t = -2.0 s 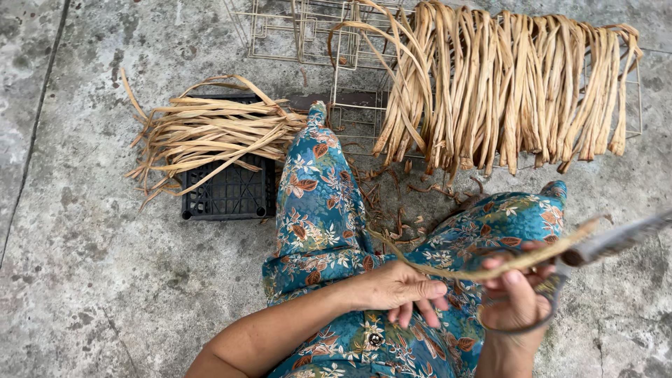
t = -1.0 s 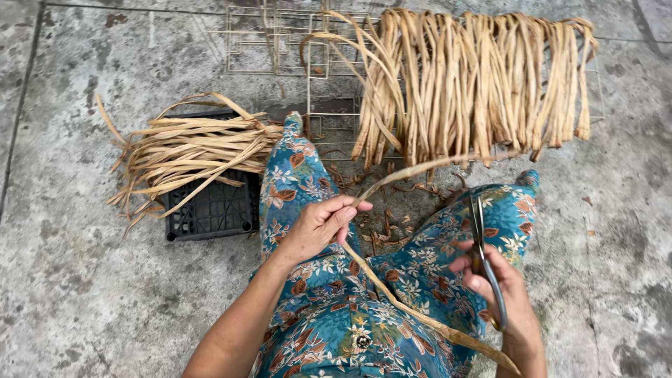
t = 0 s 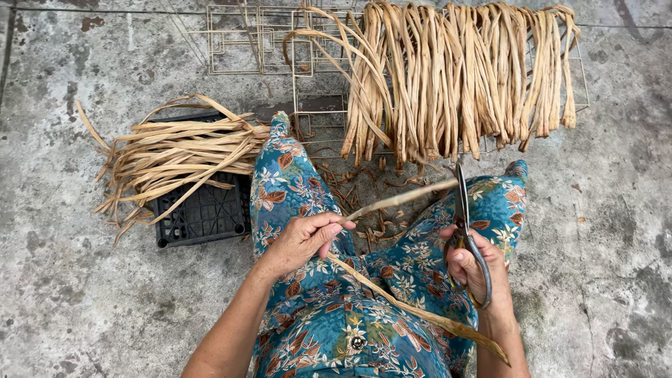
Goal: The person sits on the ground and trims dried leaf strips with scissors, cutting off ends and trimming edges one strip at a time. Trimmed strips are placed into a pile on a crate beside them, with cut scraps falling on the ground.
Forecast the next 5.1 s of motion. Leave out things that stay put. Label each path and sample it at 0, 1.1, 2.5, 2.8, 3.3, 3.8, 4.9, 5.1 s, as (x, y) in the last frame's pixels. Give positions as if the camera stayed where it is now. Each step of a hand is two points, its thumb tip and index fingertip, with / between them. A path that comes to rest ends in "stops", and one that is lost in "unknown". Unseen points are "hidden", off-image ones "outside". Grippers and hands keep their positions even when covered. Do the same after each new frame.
large metal scissors: (464, 231) (404, 209) (419, 199) (420, 200) (423, 195) (432, 209) (396, 245) (395, 243)
dried leaf strip: (336, 259) (249, 172) (177, 200) stops
dried leaf strip: (352, 84) (352, 84) (352, 84) (329, 90) (333, 197) (384, 256) (372, 254) (378, 251)
left hand: (339, 228)/(351, 226) (230, 165)/(247, 165) (363, 123)/(371, 118) (358, 116)/(363, 105) (357, 208)/(346, 207) (380, 254)/(374, 245) (367, 220)/(371, 210) (373, 225)/(365, 211)
right hand: (450, 252)/(443, 232) (395, 220)/(395, 206) (408, 206)/(409, 196) (409, 206)/(409, 196) (413, 202)/(414, 189) (403, 229)/(417, 205) (371, 273)/(396, 220) (370, 269)/(396, 219)

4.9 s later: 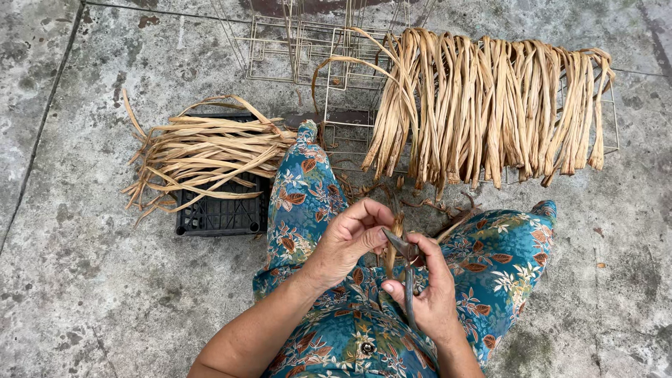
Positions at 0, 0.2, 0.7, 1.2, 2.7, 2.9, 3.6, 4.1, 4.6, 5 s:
large metal scissors: (410, 260) (409, 258) (408, 258) (408, 257) (484, 279) (452, 294) (455, 249) (440, 247) (390, 276) (400, 226)
dried leaf strip: (390, 262) (397, 260) (388, 253) (392, 260) (402, 279) (378, 262) (344, 287) (347, 274) (318, 202) (267, 186)
left hand: (385, 231)/(390, 222) (391, 237)/(385, 222) (388, 238)/(387, 222) (393, 241)/(389, 237) (374, 210)/(388, 200) (348, 189)/(360, 177) (385, 260)/(400, 251) (369, 236)/(383, 231) (339, 208)/(348, 190) (286, 175)/(304, 166)
right hand: (382, 284)/(412, 236) (381, 280)/(413, 235) (376, 282)/(413, 233) (375, 286)/(413, 237) (462, 305)/(455, 281) (439, 311)/(432, 291) (441, 275)/(443, 239) (416, 272)/(420, 248) (372, 280)/(372, 255) (389, 240)/(389, 223)

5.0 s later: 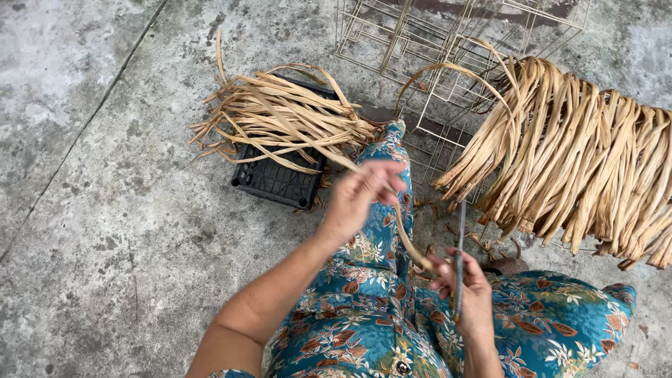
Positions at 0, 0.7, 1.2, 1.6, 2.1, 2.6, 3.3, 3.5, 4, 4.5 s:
large metal scissors: (460, 257) (478, 263) (467, 256) (469, 256) (491, 246) (414, 295) (443, 312) (488, 308) (480, 313) (477, 302)
dried leaf strip: hidden hidden hidden (494, 142) (424, 238) (420, 274) (424, 302) (435, 314) (439, 324) (437, 333)
left hand: (381, 174)/(399, 170) (265, 91)/(268, 95) (492, 161)/(498, 146) (498, 150)/(506, 130) (418, 247)/(429, 229) (401, 243)/(416, 253) (439, 218)/(451, 210) (446, 234)/(452, 227) (462, 256)/(467, 245) (473, 281)/(471, 262)
right hand: (444, 267)/(448, 250) (463, 268)/(467, 256) (453, 259)/(457, 250) (455, 258)/(459, 248) (469, 251)/(471, 237) (408, 306)/(412, 281) (426, 331)/(442, 298) (455, 328)/(479, 295) (451, 326)/(477, 283) (447, 322)/(474, 280)

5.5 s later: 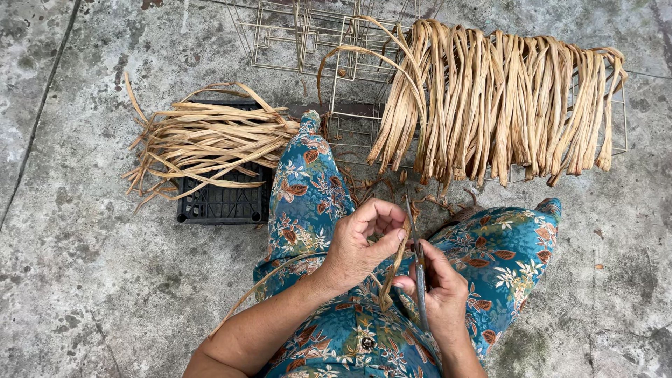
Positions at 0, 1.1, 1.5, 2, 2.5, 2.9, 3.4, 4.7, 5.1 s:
large metal scissors: (419, 257) (559, 287) (500, 270) (460, 249) (449, 249) (448, 243) (451, 227) (462, 210) (443, 207)
dried leaf strip: (384, 294) (433, 270) (375, 218) (334, 274) (337, 277) (341, 272) (342, 270) hidden hidden
left hand: (403, 234)/(401, 222) (429, 261)/(449, 263) (321, 165)/(334, 158) (361, 221)/(363, 222) (374, 236)/(374, 236) (372, 218)/(370, 226) (376, 218)/(377, 222) (144, 133)/(143, 135) (357, 97)/(361, 92)
right hand: (394, 281)/(416, 242) (538, 286)/(551, 263) (480, 294)/(488, 268) (443, 279)/(457, 242) (432, 272)/(443, 240) (429, 268)/(443, 231) (433, 247)/(439, 223) (450, 218)/(446, 211) (431, 212)/(427, 207)

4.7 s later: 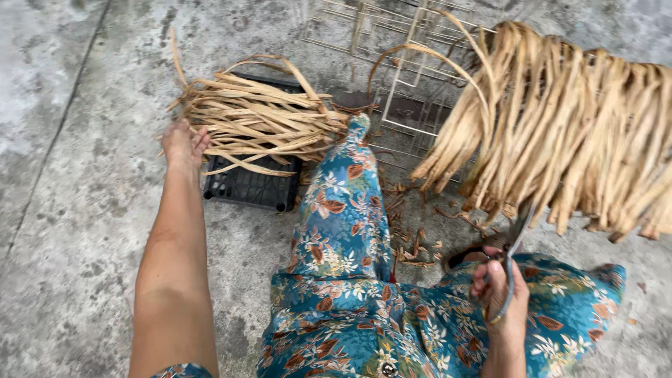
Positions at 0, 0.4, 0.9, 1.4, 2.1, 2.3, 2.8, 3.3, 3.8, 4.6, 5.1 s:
large metal scissors: (508, 255) (487, 247) (485, 244) (488, 245) (582, 294) (559, 298) (560, 312) (542, 304) (536, 305) (524, 300) (536, 316)
dried leaf strip: (462, 72) (462, 72) (461, 92) (444, 128) (432, 299) (460, 299) (463, 291) (439, 305) (456, 294) (414, 344) (412, 330)
left hand: (184, 110)/(182, 110) (417, 110)/(422, 104) (474, 138)/(486, 134) (451, 136)/(450, 127) (442, 311)/(443, 296) (469, 315)/(469, 302) (480, 303)/(482, 291) (469, 298)/(473, 288) (468, 304)/(466, 293) (449, 311)/(460, 327) (460, 312)/(460, 307)
right hand: (493, 262)/(488, 250) (472, 250)/(467, 240) (472, 247)/(466, 239) (476, 249)/(469, 240) (514, 295)/(547, 273) (492, 294)/(529, 276) (487, 299)/(533, 285) (471, 301)/(516, 280) (477, 306)/(520, 283) (472, 315)/(493, 285) (473, 318)/(514, 290)

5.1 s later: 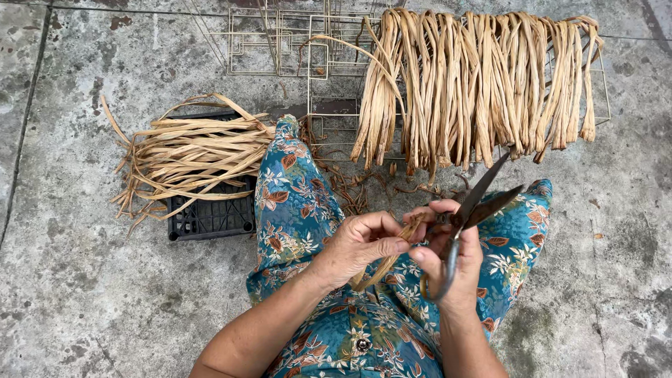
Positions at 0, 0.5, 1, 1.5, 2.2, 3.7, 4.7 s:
large metal scissors: (458, 223) (448, 223) (423, 254) (409, 253) (412, 251) (492, 262) (446, 251)
dried leaf strip: (373, 278) (378, 277) (366, 268) (366, 280) (363, 280) (402, 275) (350, 269)
left hand: (403, 245)/(404, 242) (405, 240)/(400, 238) (374, 215)/(374, 209) (390, 229)/(385, 225) (390, 230)/(387, 226) (383, 243)/(395, 266) (348, 219)/(360, 204)
right hand: (412, 244)/(436, 208) (410, 235)/(435, 206) (390, 262)/(413, 213) (382, 279)/(406, 228) (388, 273)/(399, 242) (432, 289)/(438, 263) (431, 274)/(430, 231)

